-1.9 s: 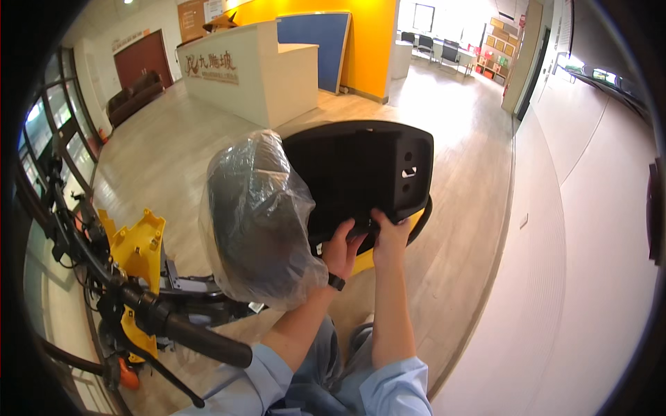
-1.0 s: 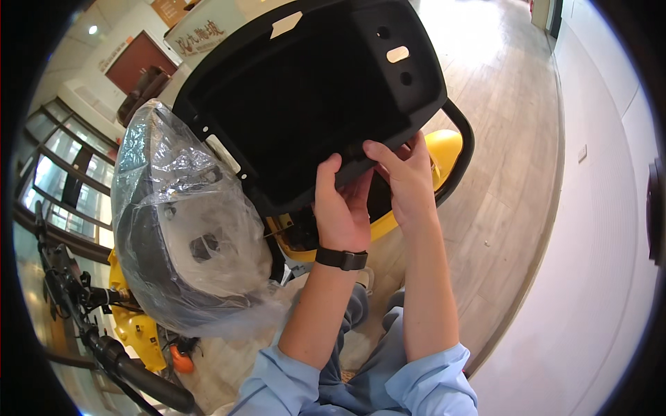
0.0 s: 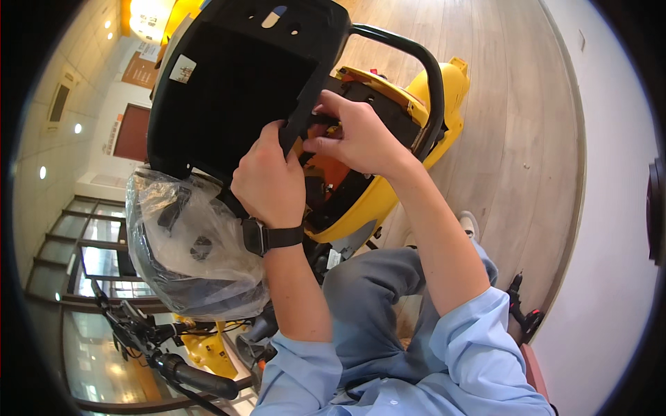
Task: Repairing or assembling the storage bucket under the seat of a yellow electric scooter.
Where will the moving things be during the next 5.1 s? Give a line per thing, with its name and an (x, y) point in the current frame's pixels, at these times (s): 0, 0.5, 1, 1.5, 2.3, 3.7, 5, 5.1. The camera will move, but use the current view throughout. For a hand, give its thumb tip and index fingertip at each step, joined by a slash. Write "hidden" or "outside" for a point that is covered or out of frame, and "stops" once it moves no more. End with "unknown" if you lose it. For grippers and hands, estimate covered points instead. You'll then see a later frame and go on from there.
black plastic storage bucket: (241, 94) (239, 86) (246, 84) (252, 83) (252, 91) (261, 111) (306, 139) (309, 138)
black power cable with plug and yellow tag: (317, 123) (316, 109) (321, 117) (336, 114) (307, 127) (332, 162) (349, 205) (349, 205)
right hand: (306, 147)/(307, 111) (304, 116)/(312, 113) (308, 127)/(318, 93) (315, 126)/(335, 107) (326, 139)/(321, 123) (361, 120)/(377, 91) (389, 170)/(394, 138) (389, 171)/(394, 140)

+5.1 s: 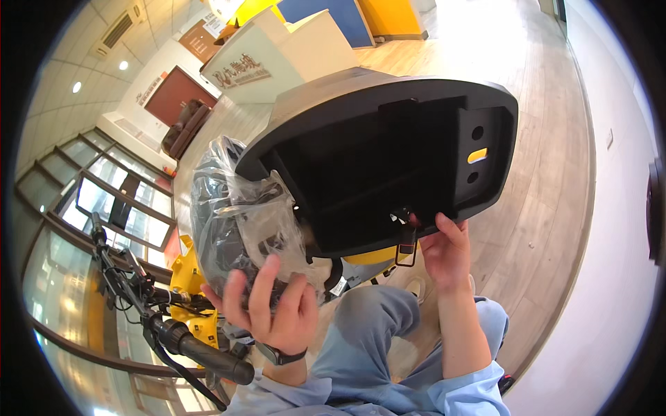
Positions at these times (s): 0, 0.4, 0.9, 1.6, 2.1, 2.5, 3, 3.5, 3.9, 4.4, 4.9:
black plastic storage bucket: (380, 166) (382, 166) (420, 169) (441, 142) (435, 181) (416, 174) (410, 156) (379, 154) (387, 155) (373, 157) (376, 166)
plastic-wrapped scooter seat: (255, 224) (245, 229) (250, 223) (250, 206) (254, 211) (253, 215) (254, 211) (250, 215) (267, 226) stops
black power cable with plug and yellow tag: (407, 229) (407, 229) (407, 229) (407, 229) (407, 229) (407, 229) (407, 229) (407, 229) (407, 229) (407, 229) (368, 158)
left hand: (296, 287)/(304, 291) (275, 282)/(286, 287) (290, 278)/(291, 271) (265, 236)/(247, 210) (247, 221)/(219, 182) (241, 223)/(217, 186) (240, 205)/(210, 171) (240, 213)/(203, 178) (408, 286)/(411, 264) (382, 219)/(372, 203) (391, 211)/(377, 200)
right hand: (438, 215)/(446, 191) (443, 216)/(448, 190) (471, 211)/(466, 191) (492, 205)/(480, 189) (537, 211)/(529, 198) (524, 192)/(515, 187) (523, 154)/(518, 163) (459, 142)/(459, 145) (428, 149)/(428, 153) (403, 164)/(422, 153) (350, 127)/(358, 123)

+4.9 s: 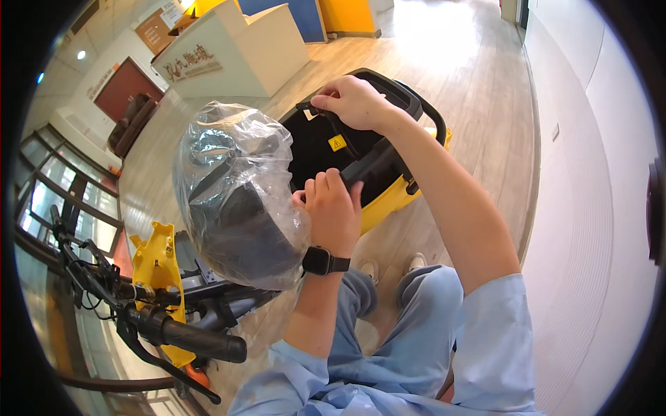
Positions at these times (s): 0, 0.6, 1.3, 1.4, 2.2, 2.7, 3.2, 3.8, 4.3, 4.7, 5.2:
black plastic storage bucket: (338, 146) (343, 141) (350, 153) (345, 154) (343, 156) (343, 164) (345, 164) (342, 164) (342, 166) (341, 160) (348, 179)
black power cable with plug and yellow tag: (335, 135) (348, 160) (348, 160) (348, 160) (330, 138) (397, 229) stops
left hand: (352, 185)/(339, 176) (345, 199)/(331, 191) (355, 209)/(341, 201) (354, 209)/(342, 201) (355, 214)/(345, 208) (358, 218)/(346, 212) (352, 224)/(344, 205) (350, 203)/(341, 216) (343, 219)/(339, 223) (367, 186)/(363, 178) (328, 146)/(324, 153)
right hand: (315, 110)/(322, 108) (375, 91)/(397, 76) (404, 130)/(405, 117) (397, 130)/(401, 116) (333, 147)/(335, 140) (401, 150)/(407, 128) (399, 148)/(404, 127) (390, 136)/(402, 128) (383, 142)/(395, 142) (383, 139)/(396, 146) (391, 149)/(398, 163)

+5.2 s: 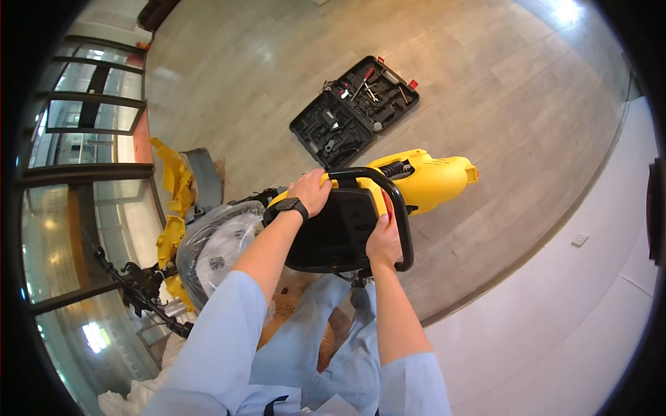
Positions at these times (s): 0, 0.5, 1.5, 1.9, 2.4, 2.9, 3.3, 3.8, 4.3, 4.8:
black plastic storage bucket: (328, 227) (329, 232) (337, 237) (336, 242) (336, 234) (336, 235) (342, 233) (345, 220) (351, 217) (325, 227)
black power cable with plug and yellow tag: (354, 280) (354, 280) (348, 276) (346, 274) (343, 288) (317, 304) (339, 215) (354, 223) (332, 219) (332, 219)
left hand: (324, 180)/(322, 177) (330, 186)/(324, 187) (319, 189)/(316, 191) (337, 273)/(327, 284) (352, 289)/(348, 298) (315, 280)/(318, 279) (322, 215)/(321, 217) (346, 220)/(346, 223) (317, 275)/(319, 274) (312, 269)/(314, 268)
right hand: (382, 214)/(388, 216) (387, 216)/(396, 210) (397, 190)/(403, 205) (390, 185)/(397, 199) (392, 178)/(402, 188) (391, 178)/(403, 187) (397, 178)/(408, 184) (396, 175)/(405, 186) (399, 169)/(397, 175) (301, 202)/(295, 184)

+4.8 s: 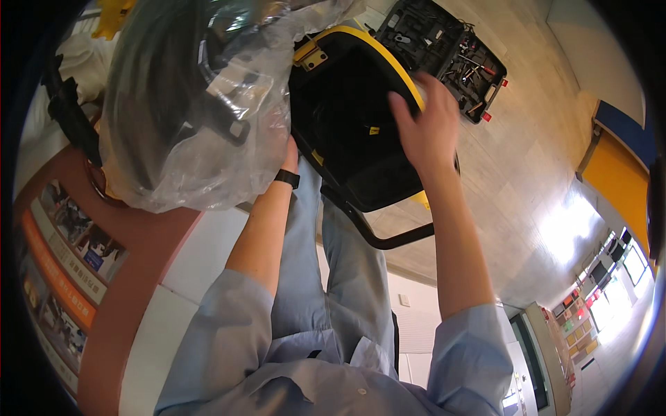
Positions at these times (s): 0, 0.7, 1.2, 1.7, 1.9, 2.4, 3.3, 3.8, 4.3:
black plastic storage bucket: (359, 120) (352, 119) (359, 118) (367, 119) (364, 117) (360, 117) (379, 130) (394, 150) (357, 136)
left hand: (276, 114)/(274, 110) (273, 107)/(276, 100) (274, 70)/(287, 72) (292, 69)/(281, 76) (293, 82)/(276, 81) (312, 121)/(284, 119) (333, 150)/(302, 158) (343, 152)/(314, 155) (337, 145)/(317, 143)
right hand: (400, 96)/(421, 79) (375, 71)/(396, 66) (371, 75)/(401, 64) (374, 83)/(404, 74) (397, 102)/(425, 83) (410, 130)/(441, 125) (413, 140)/(442, 124) (422, 139)/(446, 125) (422, 116)/(448, 104)

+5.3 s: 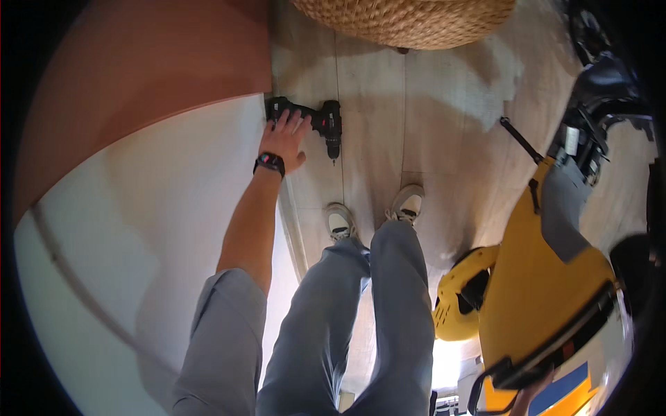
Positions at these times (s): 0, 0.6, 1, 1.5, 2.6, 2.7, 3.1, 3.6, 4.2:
black cordless drill: (312, 120) (318, 152) (345, 256) outside (528, 401) (528, 386) (520, 336) stops
left hand: (305, 150)/(310, 115) (306, 154)/(306, 135) (349, 277)/(342, 271) outside (536, 384)/(529, 386) (539, 379)/(534, 380) (526, 340)/(523, 333) (530, 335)/(526, 330) (529, 332)/(525, 331)
right hand: (552, 372)/(554, 364) (550, 373)/(551, 366) (503, 403)/(528, 399) outside (520, 406)/(528, 400) (521, 393)/(534, 385) (514, 343)/(523, 331) (518, 339)/(525, 330) (514, 337)/(521, 330)

